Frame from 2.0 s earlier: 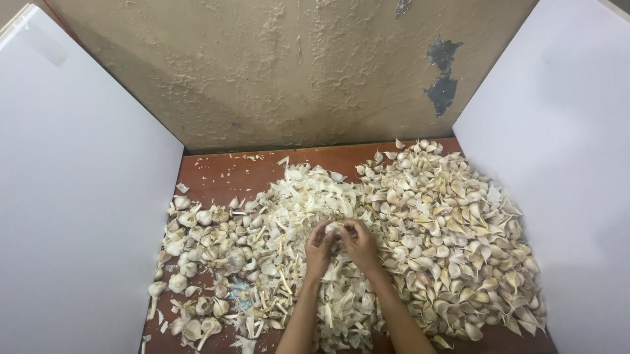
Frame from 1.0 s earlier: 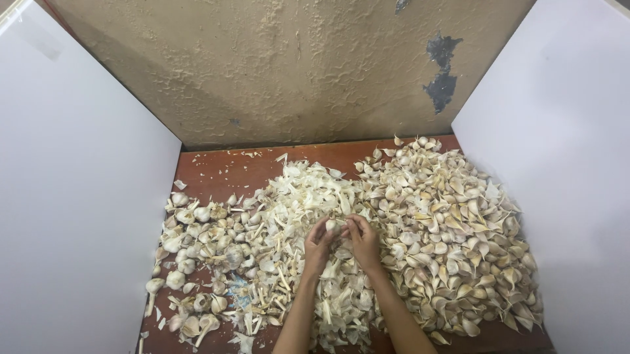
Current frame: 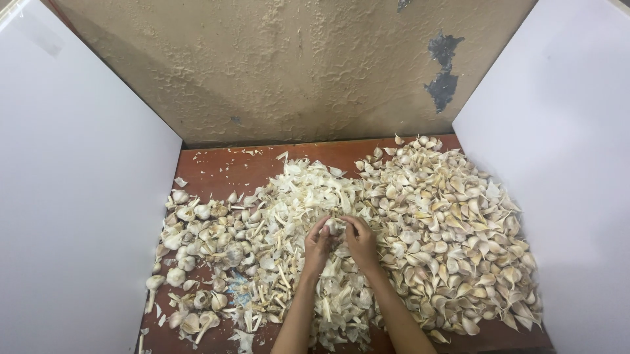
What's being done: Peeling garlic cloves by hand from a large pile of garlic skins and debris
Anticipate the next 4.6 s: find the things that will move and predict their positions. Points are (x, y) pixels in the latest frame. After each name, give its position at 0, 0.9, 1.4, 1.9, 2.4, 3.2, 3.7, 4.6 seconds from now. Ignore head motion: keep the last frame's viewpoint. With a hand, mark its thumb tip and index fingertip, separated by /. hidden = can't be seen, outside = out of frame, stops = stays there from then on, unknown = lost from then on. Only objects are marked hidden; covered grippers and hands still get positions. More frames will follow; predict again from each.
left hand: (326, 226)/(328, 216) (327, 227)/(327, 218) (324, 226)/(325, 220) (325, 227)/(330, 221) (332, 229)/(334, 221) (329, 228)/(336, 224) (320, 227)/(330, 224) (311, 222)/(323, 218)
right hand: (348, 224)/(339, 218) (345, 221)/(341, 226) (349, 221)/(342, 223) (332, 230)/(332, 217) (335, 226)/(336, 222) (337, 226)/(341, 222) (336, 227)/(334, 231) (343, 222)/(343, 223)

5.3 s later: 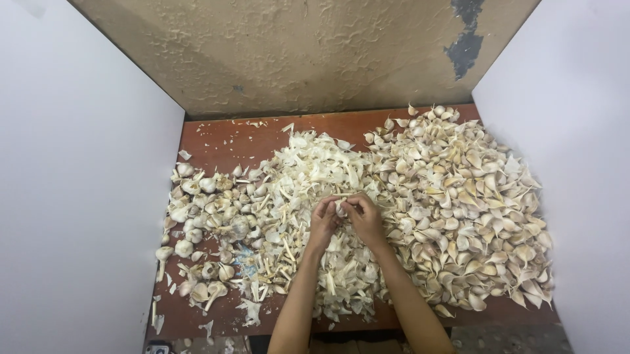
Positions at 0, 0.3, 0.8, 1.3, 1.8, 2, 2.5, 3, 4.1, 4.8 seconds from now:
left hand: (333, 203)/(337, 199) (341, 209)/(339, 197) (330, 202)/(335, 196) (340, 203)/(340, 195) (342, 206)/(340, 198) (342, 208)/(333, 193) (339, 205)/(337, 188) (345, 204)/(352, 186) (338, 205)/(353, 204) (335, 200)/(343, 198)
right hand: (342, 204)/(347, 204) (347, 201)/(347, 204) (347, 200)/(346, 202) (344, 205)/(342, 202) (347, 207)/(345, 204) (351, 202)/(348, 201) (339, 206)/(341, 191) (342, 207)/(342, 204) (343, 205)/(340, 202) (335, 220)/(338, 205)

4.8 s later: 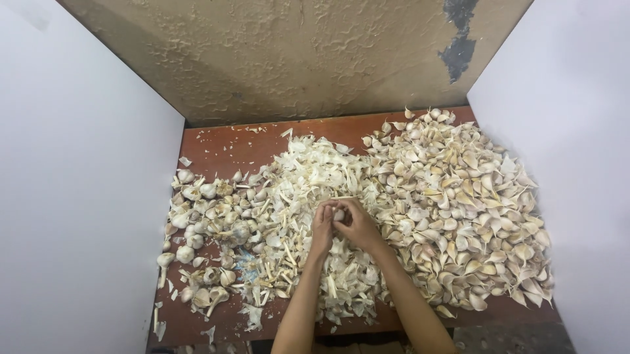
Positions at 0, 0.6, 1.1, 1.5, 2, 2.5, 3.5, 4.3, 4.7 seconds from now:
left hand: (333, 203)/(341, 201) (326, 204)/(338, 203) (335, 208)/(334, 204) (344, 217)/(338, 202) (343, 213)/(339, 203) (340, 211)/(336, 206) (341, 210)/(344, 210) (334, 218)/(330, 189) (335, 220)/(329, 191)
right hand: (333, 223)/(337, 208) (333, 220)/(339, 217) (342, 208)/(340, 197) (346, 204)/(339, 200) (343, 207)/(339, 203) (347, 204)/(342, 200) (339, 208)/(338, 200) (339, 208)/(335, 205) (335, 216)/(332, 209)

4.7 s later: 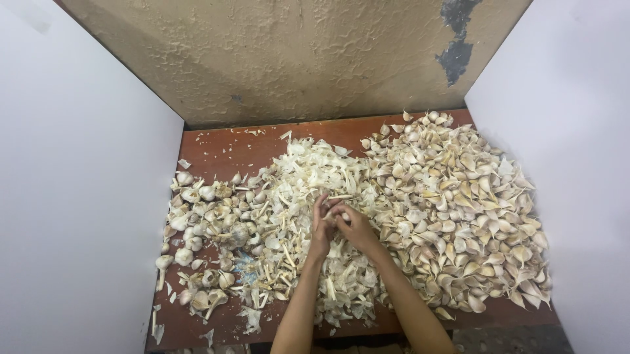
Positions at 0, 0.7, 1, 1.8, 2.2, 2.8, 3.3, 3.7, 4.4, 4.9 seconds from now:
left hand: (335, 221)/(329, 192) (330, 206)/(329, 194) (332, 209)/(334, 200) (334, 211)/(344, 221) (334, 211)/(345, 218) (334, 207)/(339, 203) (328, 206)/(334, 206) (327, 208)/(333, 211) (337, 206)/(339, 202) (337, 208)/(333, 203)
right hand: (335, 217)/(331, 211) (342, 205)/(341, 202) (337, 211)/(338, 205) (336, 211)/(339, 221) (334, 207)/(338, 215) (336, 208)/(336, 203) (333, 212)/(332, 207) (334, 209)/(330, 204) (342, 200)/(337, 199) (356, 194)/(350, 196)

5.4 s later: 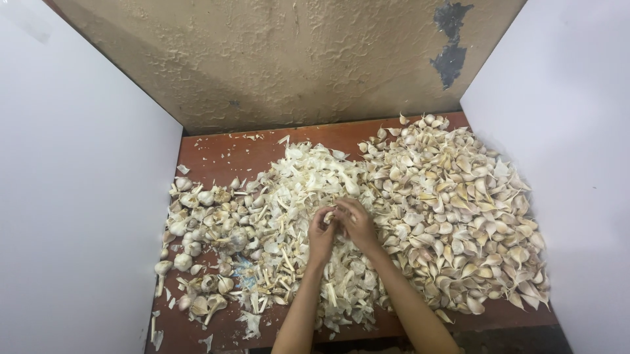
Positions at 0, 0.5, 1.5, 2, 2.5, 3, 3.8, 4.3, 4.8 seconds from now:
left hand: (345, 217)/(340, 207) (340, 214)/(337, 207) (343, 215)/(336, 210) (332, 213)/(334, 205) (329, 210)/(332, 204) (322, 211)/(327, 208) (320, 212)/(325, 215) (331, 218)/(336, 212) (331, 218)/(338, 215)
right hand: (336, 209)/(335, 200) (350, 200)/(342, 203) (352, 201)/(347, 198) (333, 212)/(332, 202) (331, 218)/(335, 209) (331, 217)/(326, 208) (339, 208)/(333, 206) (334, 214)/(334, 209) (334, 213)/(331, 210)

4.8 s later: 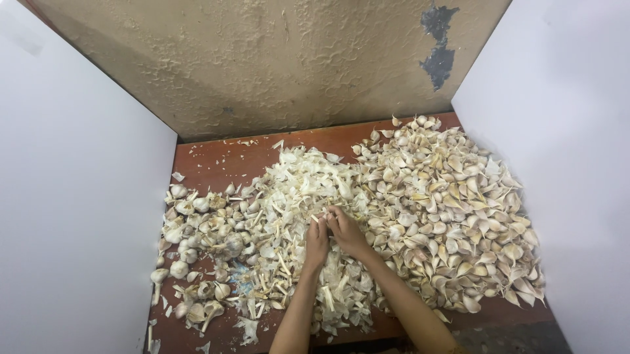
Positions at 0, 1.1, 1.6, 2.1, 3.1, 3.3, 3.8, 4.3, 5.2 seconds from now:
small white garlic piece: (254, 207) (254, 207) (254, 207) (254, 207) (252, 202) (251, 202) (298, 213) (328, 216) (328, 213)
left hand: (327, 219)/(334, 216) (330, 220)/(333, 209) (331, 221)/(333, 213) (299, 221)/(298, 208) (263, 209)/(257, 203) (264, 207)/(256, 203) (297, 218)/(294, 208) (326, 215)/(327, 207) (330, 220)/(326, 209)
right hand: (329, 215)/(326, 211) (336, 210)/(328, 209) (334, 213)/(326, 209) (334, 215)/(326, 213) (330, 214)/(321, 213) (297, 229)/(289, 227) (308, 216)/(305, 208) (334, 213)/(332, 212) (337, 213)/(330, 209)

